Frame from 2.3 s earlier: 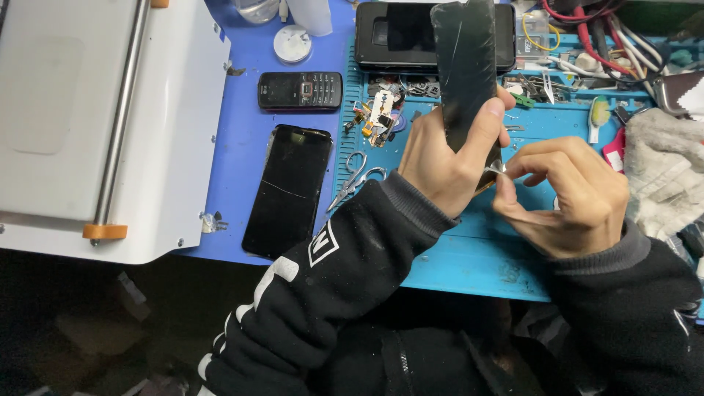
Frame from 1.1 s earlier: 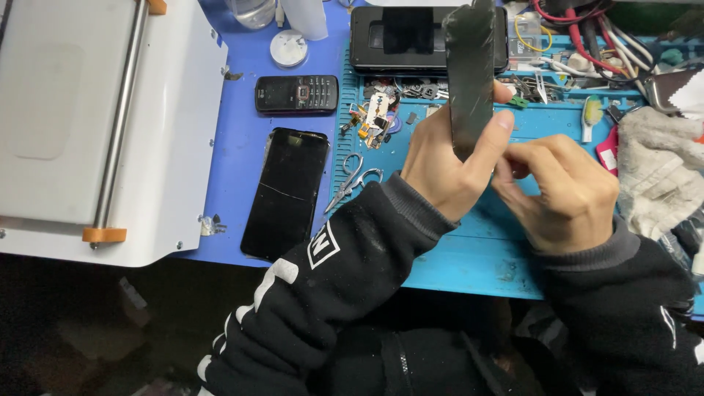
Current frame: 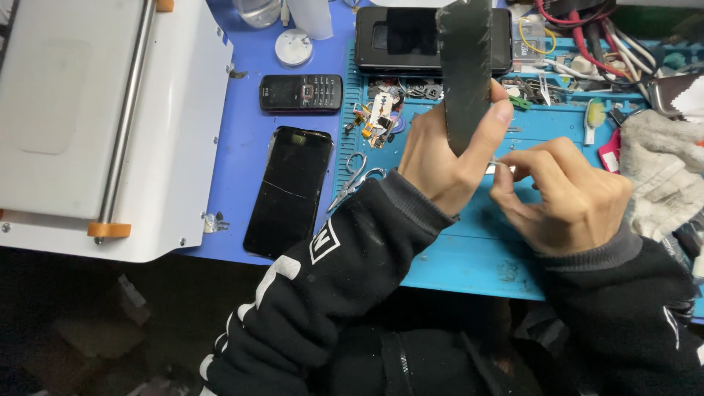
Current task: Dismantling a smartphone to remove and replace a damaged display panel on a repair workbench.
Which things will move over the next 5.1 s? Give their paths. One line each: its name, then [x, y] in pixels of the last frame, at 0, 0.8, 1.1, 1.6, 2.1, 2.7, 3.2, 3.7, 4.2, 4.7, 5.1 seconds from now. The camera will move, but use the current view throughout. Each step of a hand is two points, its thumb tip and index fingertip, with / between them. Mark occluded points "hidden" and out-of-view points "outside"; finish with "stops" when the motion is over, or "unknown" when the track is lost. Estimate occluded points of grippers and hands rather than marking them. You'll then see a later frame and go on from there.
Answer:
cracked black display panel: [466, 88] [469, 95] [471, 103] [475, 108] [475, 109] [474, 112] [472, 113] [479, 115] [475, 113] [472, 116] [467, 114]
left hand: [504, 108]/[498, 113] [500, 109]/[508, 110] [497, 108]/[506, 131] [493, 103]/[508, 131] [494, 106]/[507, 134] [496, 107]/[509, 137] [495, 105]/[508, 136] [502, 111]/[513, 141] [500, 111]/[508, 138] [495, 99]/[507, 136] [492, 97]/[508, 132]
right hand: [504, 165]/[512, 162] [502, 168]/[524, 166] [500, 173]/[518, 173] [507, 185]/[537, 172] [499, 189]/[500, 170] [501, 189]/[502, 173] [508, 193]/[506, 178] [486, 204]/[513, 182] [492, 184]/[511, 179] [512, 179]/[546, 157] [511, 183]/[552, 170]

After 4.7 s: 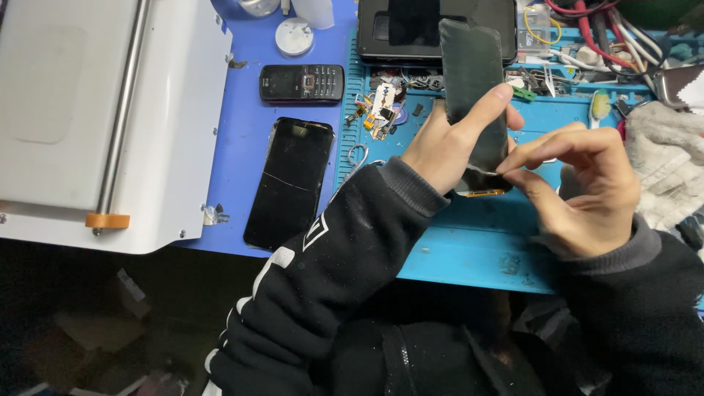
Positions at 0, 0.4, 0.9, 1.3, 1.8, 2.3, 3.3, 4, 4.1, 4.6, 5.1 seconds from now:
cracked black display panel: [476, 106] [472, 104] [473, 97] [476, 95] [473, 86] [535, 194] [489, 210] [471, 213] [470, 213] [477, 213] [471, 208]
left hand: [501, 89]/[512, 127] [498, 86]/[513, 123] [507, 99]/[514, 122] [504, 89]/[519, 114] [558, 154]/[530, 78] [511, 90]/[540, 101] [482, 128]/[518, 199] [496, 135]/[527, 111] [497, 134]/[529, 113] [490, 133]/[511, 113] [478, 128]/[522, 166]
right hand: [516, 172]/[552, 148] [516, 175]/[558, 162] [506, 181]/[498, 153] [526, 156]/[545, 146] [547, 139]/[548, 109] [616, 107]/[610, 92] [526, 162]/[522, 143] [512, 158]/[514, 152] [513, 160]/[511, 154] [511, 157]/[524, 145] [509, 139]/[520, 129]

